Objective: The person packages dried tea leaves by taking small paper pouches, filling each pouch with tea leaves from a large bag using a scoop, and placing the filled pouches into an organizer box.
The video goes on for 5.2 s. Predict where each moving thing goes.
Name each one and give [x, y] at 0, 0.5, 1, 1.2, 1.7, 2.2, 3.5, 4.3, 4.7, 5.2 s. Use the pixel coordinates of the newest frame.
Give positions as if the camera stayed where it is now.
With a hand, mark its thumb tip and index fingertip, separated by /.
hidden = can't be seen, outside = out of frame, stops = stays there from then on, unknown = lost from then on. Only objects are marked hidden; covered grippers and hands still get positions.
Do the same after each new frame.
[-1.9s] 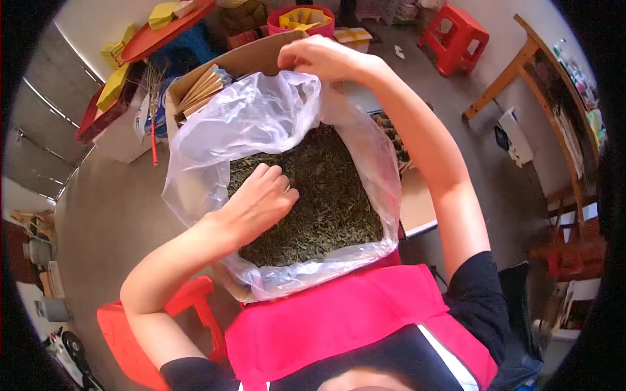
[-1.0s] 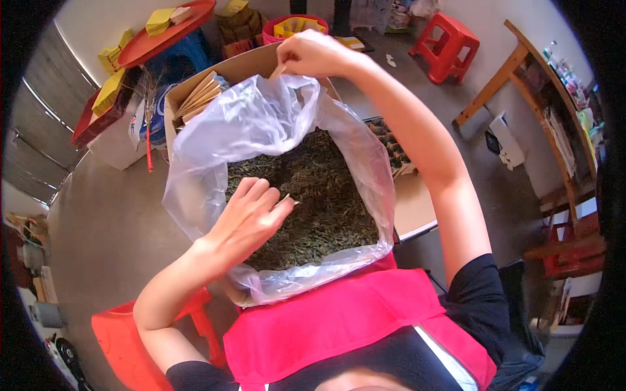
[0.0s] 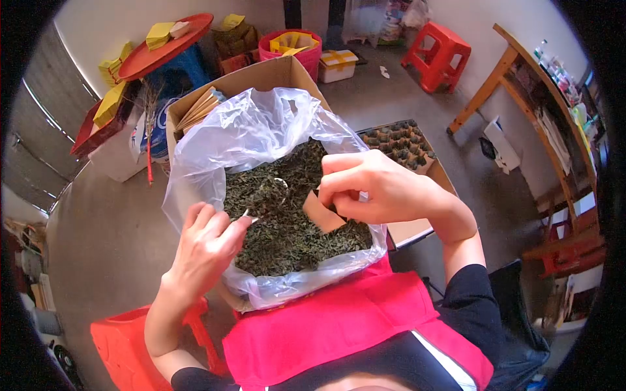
white plastic spoon: [251, 216] [238, 221] [231, 236] [231, 245] [251, 236] [257, 230] [262, 211] [243, 228] [248, 229] [257, 229]
small brown paper pouch: [324, 210] [309, 212] [294, 222] [291, 227] [297, 231] [301, 224] [310, 208] [300, 204] [339, 181] [407, 189]
left hand: [237, 234]/[245, 222] [220, 237]/[229, 227] [207, 251]/[222, 243] [208, 259]/[224, 251] [234, 247]/[230, 245] [230, 237]/[227, 234] [236, 221]/[242, 214] [224, 240]/[228, 234] [227, 242]/[231, 235] [236, 242]/[241, 233]
right hand: [338, 204]/[334, 206] [304, 228]/[304, 215] [290, 235]/[287, 218] [287, 236]/[284, 222] [289, 243]/[286, 224] [290, 238]/[293, 220] [309, 223]/[297, 197] [305, 219]/[291, 188] [338, 205]/[334, 153] [399, 194]/[412, 181]

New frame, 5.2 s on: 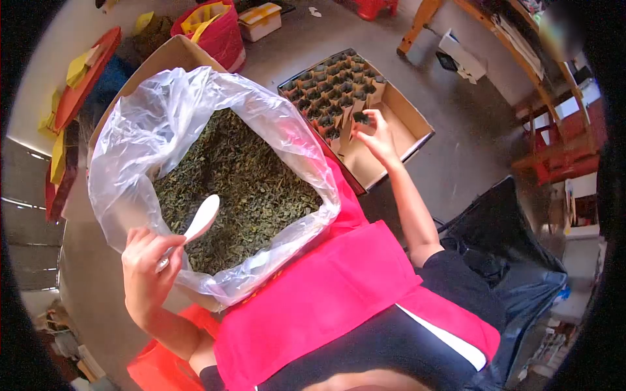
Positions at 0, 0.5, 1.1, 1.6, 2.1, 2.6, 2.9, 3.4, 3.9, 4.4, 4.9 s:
white plastic spoon: [192, 231] [194, 229] [208, 236] [231, 310] [245, 291] [278, 333] [213, 280] [220, 245] [192, 229] [203, 217] [195, 208]
small brown paper pouch: [360, 124] [351, 126] [347, 127] hidden hidden hidden hidden hidden hidden hidden hidden
small brown paper pouch: hidden hidden hidden hidden hidden hidden hidden [164, 68] [220, 198] [235, 199] [231, 197]
left hand: [177, 251]/[177, 242] [182, 249]/[182, 239] [196, 260]/[195, 234] [213, 378]/[271, 379] [211, 376]/[262, 377] outside [191, 349]/[238, 343] [215, 292]/[235, 281] [199, 266]/[199, 238] [199, 248]/[202, 226] [194, 230]/[194, 225]
right hand: [352, 132]/[363, 114] [342, 138]/[356, 120] [353, 133]/[360, 116] [189, 63]/[176, 55] [187, 101]/[178, 97] [187, 100]/[183, 95] [198, 104]/[197, 101] [161, 54]/[159, 53] [242, 190]/[223, 197] [235, 197]/[210, 187] [235, 184]/[202, 179]

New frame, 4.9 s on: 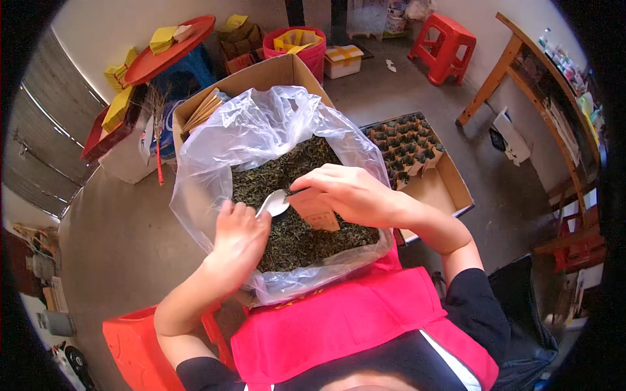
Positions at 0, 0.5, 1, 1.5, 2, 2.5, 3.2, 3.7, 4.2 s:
white plastic spoon: [266, 209] [278, 201] [270, 197] [260, 194] [237, 217] [244, 221] [263, 217] [275, 215] [268, 211]
small brown paper pouch: [315, 209] [295, 222] [303, 213] [311, 205] [305, 203] [306, 215] [308, 217] [309, 215] [313, 213]
left hand: [258, 227]/[259, 223] [269, 214]/[269, 211] [293, 194]/[293, 181] [250, 199]/[249, 187] [224, 226]/[228, 209] [231, 227]/[234, 221] [239, 218]/[234, 216] [251, 213]/[245, 213] [245, 211]/[243, 213]
right hand: [321, 200]/[297, 186] [298, 226]/[297, 211] [300, 235]/[298, 223] [310, 222]/[319, 212] [301, 217]/[306, 199] [302, 224]/[300, 206] [304, 226]/[303, 211] [305, 227]/[303, 210] [309, 221]/[305, 206]

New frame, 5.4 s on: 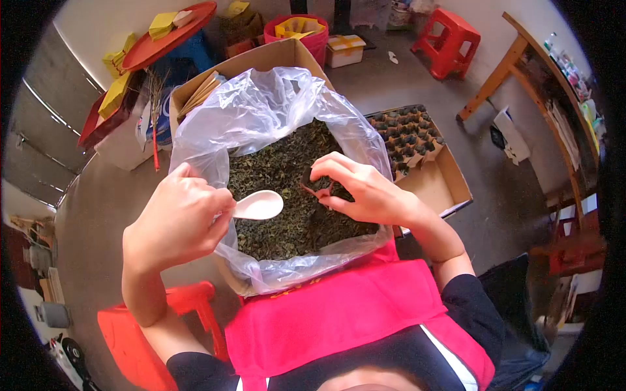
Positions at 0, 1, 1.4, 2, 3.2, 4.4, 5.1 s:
white plastic spoon: [243, 207] [253, 214] [254, 214] [251, 218] [283, 183] [303, 175] [277, 191]
small brown paper pouch: [319, 187] [431, 170] [420, 173] [414, 171] hidden hidden hidden
small brown paper pouch: hidden hidden hidden hidden hidden [275, 92] [388, 119]
left hand: [223, 218]/[224, 215] [231, 221]/[238, 212] [232, 222]/[239, 212] [231, 226]/[237, 217] [273, 191]/[267, 190] [291, 181]/[297, 164] [268, 200]/[270, 185]
right hand: [323, 202]/[315, 178] [421, 172]/[434, 163] [409, 177]/[425, 166] [401, 180]/[417, 166] [286, 82]/[279, 73] [281, 89]/[280, 83] [419, 84]/[411, 75]

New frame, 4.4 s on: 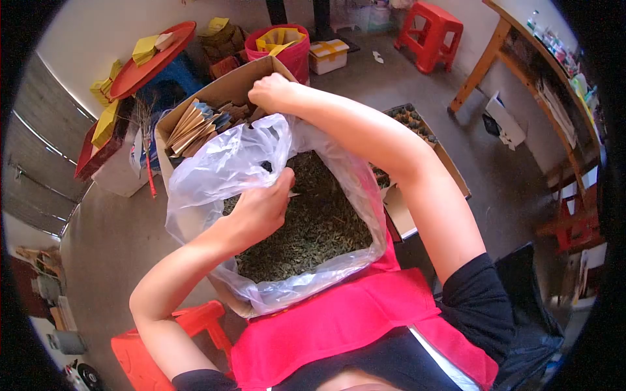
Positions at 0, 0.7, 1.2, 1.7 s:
white plastic spoon: [291, 195] [266, 215] [241, 234] [233, 238]
small brown paper pouch: [258, 111] [364, 137] [307, 201] [306, 216]
left hand: [281, 202]/[285, 184] [259, 225]/[259, 210] [232, 245]/[235, 231] [226, 253]/[227, 236]
right hand: [263, 107]/[262, 101] [394, 95]/[384, 87] [300, 201]/[284, 183] [299, 241]/[301, 217]

